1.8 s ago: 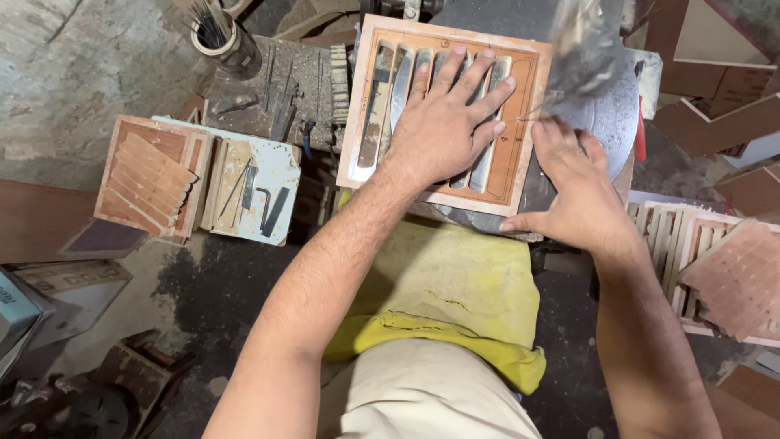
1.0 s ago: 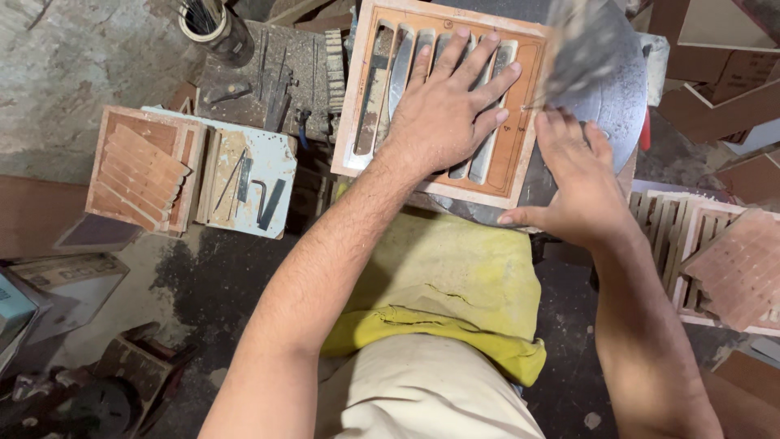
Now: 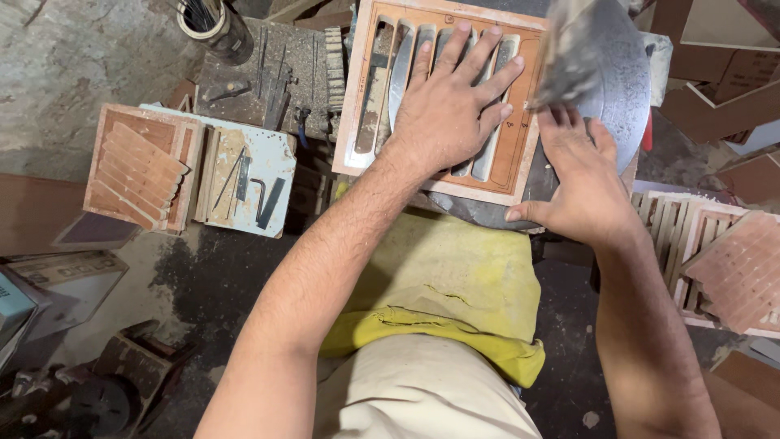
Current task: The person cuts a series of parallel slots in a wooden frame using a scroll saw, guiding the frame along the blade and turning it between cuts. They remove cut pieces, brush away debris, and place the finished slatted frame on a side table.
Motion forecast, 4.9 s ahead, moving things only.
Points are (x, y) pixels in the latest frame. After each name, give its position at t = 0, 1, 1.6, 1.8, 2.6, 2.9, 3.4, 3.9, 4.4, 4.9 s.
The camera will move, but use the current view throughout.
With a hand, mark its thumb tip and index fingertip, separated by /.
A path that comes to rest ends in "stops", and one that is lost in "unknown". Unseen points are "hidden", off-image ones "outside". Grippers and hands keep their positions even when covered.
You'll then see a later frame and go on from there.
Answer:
slatted wooden frame: (444, 98) (446, 89) (444, 86) (447, 83) (450, 74) (452, 73) (452, 70) (452, 62) (454, 56) (453, 52)
right hand: (509, 223)/(546, 107) (510, 212)/(545, 100) (510, 207)/(545, 98) (511, 205)/(546, 94) (512, 196)/(545, 92) (514, 194)/(548, 91) (515, 190)/(543, 94) (513, 183)/(542, 89) (516, 179)/(540, 94) (516, 174)/(539, 91)

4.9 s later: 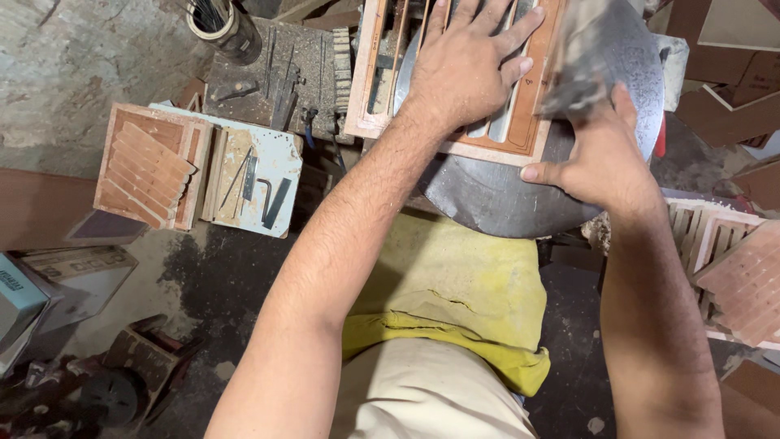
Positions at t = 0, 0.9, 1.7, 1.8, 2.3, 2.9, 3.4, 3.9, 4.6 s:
slatted wooden frame: (462, 57) (465, 49) (465, 41) (465, 39) (463, 36) (453, 45) (437, 64) (427, 91) (438, 158)
left hand: (525, 64)/(538, 9) (531, 50)/outside (534, 40)/outside (532, 39)/outside (530, 32)/outside (522, 35)/outside (501, 47)/outside (511, 101)/(536, 68) (493, 124)/(505, 69)
right hand: (523, 182)/(550, 98) (525, 171)/(558, 90) (525, 162)/(556, 74) (526, 163)/(549, 89) (523, 153)/(560, 91) (515, 151)/(549, 120) (490, 142)/(551, 116) (495, 149)/(546, 112) (529, 148)/(540, 98)

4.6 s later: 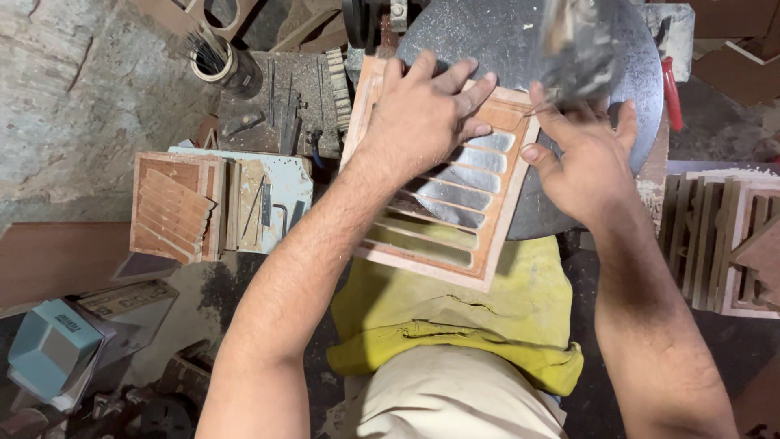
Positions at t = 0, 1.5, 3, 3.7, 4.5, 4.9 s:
slatted wooden frame: (434, 172) (461, 203) (493, 203) (545, 209) (578, 186) (581, 183)
left hand: (483, 133)/(487, 77) (481, 153)/(470, 98) (460, 152)/(462, 100) (464, 177)/(465, 126) (492, 156)/(491, 98) (494, 157)/(489, 99)
right hand: (525, 150)/(529, 99) (536, 133)/(518, 92) (547, 119)/(529, 92) (549, 110)/(537, 46) (537, 107)/(524, 45) (664, 133)/(713, 79)

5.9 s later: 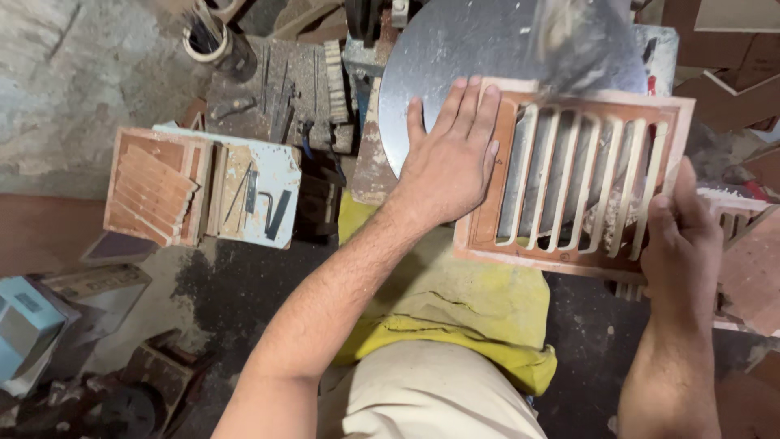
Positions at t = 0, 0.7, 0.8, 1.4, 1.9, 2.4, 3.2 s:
slatted wooden frame: (573, 178) (566, 169) (565, 175) (557, 188) (538, 228) (399, 212) (127, 193)
left hand: (490, 145)/(489, 88) (486, 132)/(486, 73) (485, 136)/(485, 78) (476, 150)/(474, 92) (459, 195)/(455, 139) (333, 251)/(343, 263) (144, 225)/(157, 217)
right hand: (659, 195)/(667, 155) (673, 173)/(671, 141) (679, 160)/(679, 133) (603, 99)/(605, 85) (639, 264)/(595, 248) (460, 267)/(462, 235) (461, 240)/(460, 228)

